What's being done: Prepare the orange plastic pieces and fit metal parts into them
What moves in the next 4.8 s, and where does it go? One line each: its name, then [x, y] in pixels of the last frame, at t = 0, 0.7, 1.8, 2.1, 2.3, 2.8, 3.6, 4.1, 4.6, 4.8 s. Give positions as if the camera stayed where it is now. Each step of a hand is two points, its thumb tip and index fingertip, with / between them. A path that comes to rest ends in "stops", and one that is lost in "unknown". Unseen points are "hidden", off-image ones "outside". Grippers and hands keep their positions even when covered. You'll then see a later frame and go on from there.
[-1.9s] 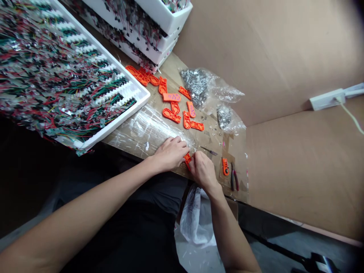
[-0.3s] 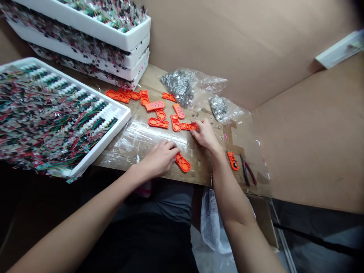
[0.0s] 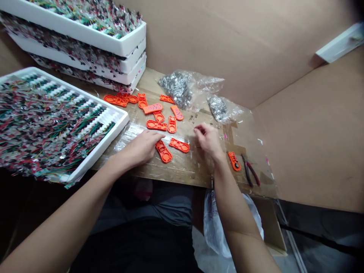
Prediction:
orange plastic shell: [164, 152] [165, 155] [159, 150] [156, 152] [147, 146] [146, 141] stops
orange plastic shell: [180, 145] [180, 149] [172, 150] [172, 150] [172, 150] [172, 150] [172, 150] [172, 150] [172, 150] [170, 146]
orange plastic shell: [156, 126] [156, 126] [156, 126] [156, 126] [156, 126] [159, 124] [160, 160] [162, 170] [157, 149] [156, 151]
orange plastic shell: [172, 124] [172, 124] [172, 124] [172, 124] [172, 124] [172, 124] [183, 144] [185, 153] stops
orange shell with pink face: [177, 112] [177, 112] [177, 112] [177, 112] [177, 112] [177, 112] [177, 112] [176, 112] [192, 121] [196, 155]
left hand: [153, 143]/[165, 137] [170, 146]/[178, 144] [167, 154]/[167, 139] [159, 155]/[162, 146] [149, 147]/[157, 138] [156, 124]/[156, 124] [149, 154]/[164, 151] [158, 169]/[159, 168] [165, 157]/[161, 158] [181, 175]/[187, 159]
right hand: [194, 130]/[193, 131] [200, 138]/[199, 137] [174, 164]/[177, 162] [174, 165]/[175, 164] [171, 166]/[169, 166] [195, 158]/[195, 156] [184, 147]/[188, 148] [175, 116]/[176, 115] [192, 130]/[195, 128] [206, 157]/[204, 152]

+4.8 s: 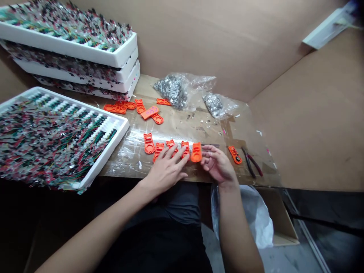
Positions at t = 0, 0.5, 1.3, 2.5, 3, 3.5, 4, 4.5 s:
orange plastic shell: [171, 146] [166, 148] [161, 152] stops
orange plastic shell: [158, 152] [151, 154] stops
orange plastic shell: [185, 149] [180, 150] [171, 150] stops
orange shell with pink face: [196, 152] [188, 155] [182, 150] [180, 152] stops
orange shell with pink face: [150, 112] [150, 112] [156, 115] hidden [196, 160] [196, 160] [191, 160] [191, 160]
orange plastic shell: [157, 118] [157, 118] [164, 120] [161, 126] stops
left hand: [184, 173]/[188, 156] [183, 177]/[184, 160] [162, 121]/[165, 121] [198, 167]/[197, 167] [189, 182]/[195, 166] [188, 187]/[200, 170] [188, 181]/[196, 173] [188, 181]/[197, 173]
right hand: [206, 153]/[203, 148] [186, 164]/[187, 156] [186, 161]/[181, 153] [207, 156]/[204, 157] [209, 164]/[208, 161] [207, 160]/[205, 158] [204, 158]/[204, 157] [203, 158]/[206, 159]

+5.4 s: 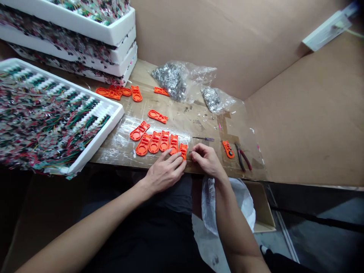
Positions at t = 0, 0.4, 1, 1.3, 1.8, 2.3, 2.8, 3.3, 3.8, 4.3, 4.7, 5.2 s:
left hand: [183, 171]/[187, 162] [186, 168]/[189, 161] [190, 167]/[191, 171] [182, 168]/[186, 161] [183, 172]/[191, 162] [185, 172]/[191, 165] [187, 174]/[192, 166] [188, 176]/[193, 168] [188, 175]/[193, 167] stops
right hand: [191, 153]/[192, 155] [193, 154]/[197, 156] [190, 168]/[190, 171] [195, 158]/[194, 162] [189, 151]/[191, 156] stops

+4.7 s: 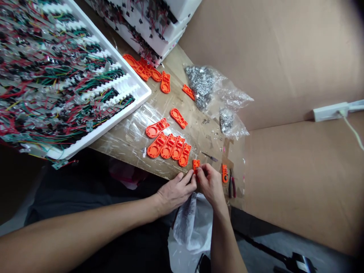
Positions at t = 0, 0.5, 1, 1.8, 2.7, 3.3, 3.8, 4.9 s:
left hand: [191, 192]/[196, 183] [190, 192]/[195, 183] [189, 193]/[195, 184] [190, 190]/[197, 181] [186, 183]/[194, 176] [186, 183]/[194, 176] [186, 183]/[194, 176] [190, 185]/[193, 179]
right hand: [198, 168]/[197, 173] [197, 168]/[199, 173] [196, 167]/[199, 174] [198, 167]/[198, 172] [217, 141]/[214, 139] [215, 139]/[214, 139] [215, 132]/[214, 134] [201, 165]/[200, 170]

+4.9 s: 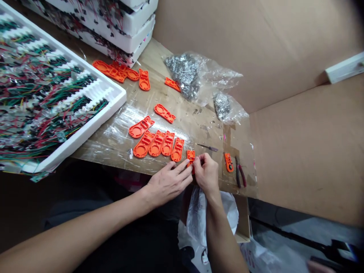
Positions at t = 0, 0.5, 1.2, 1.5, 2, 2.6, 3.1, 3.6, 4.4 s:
right hand: [196, 157]/[196, 163] [198, 158]/[197, 163] [195, 158]/[196, 165] [195, 159]/[197, 164] [195, 158]/[198, 164] [194, 157]/[197, 162] [194, 158]/[197, 162] [194, 158]/[197, 159] [206, 136]/[207, 138]

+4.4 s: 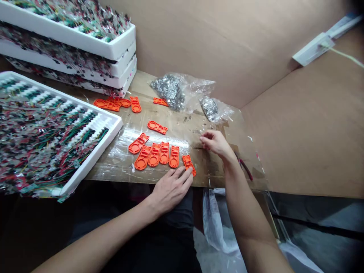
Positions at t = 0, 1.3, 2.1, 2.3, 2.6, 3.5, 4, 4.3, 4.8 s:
orange plastic shell: [164, 152] [166, 158] stops
orange shell with pink face: [174, 156] [178, 165] [179, 168] [180, 168] [180, 169] [179, 167] stops
left hand: [186, 184]/[193, 175] [178, 186]/[178, 176] [178, 188]/[184, 177] [179, 189]/[184, 178] [179, 190]/[186, 180] [179, 190]/[186, 183] [179, 190]/[184, 186] [178, 190]/[186, 182] [179, 190]/[184, 186]
right hand: [197, 139]/[199, 141] [183, 160]/[184, 160] [181, 169]/[180, 168] [181, 169]/[179, 169] [181, 168]/[183, 170] [178, 169]/[181, 173] [176, 170]/[179, 175] stops

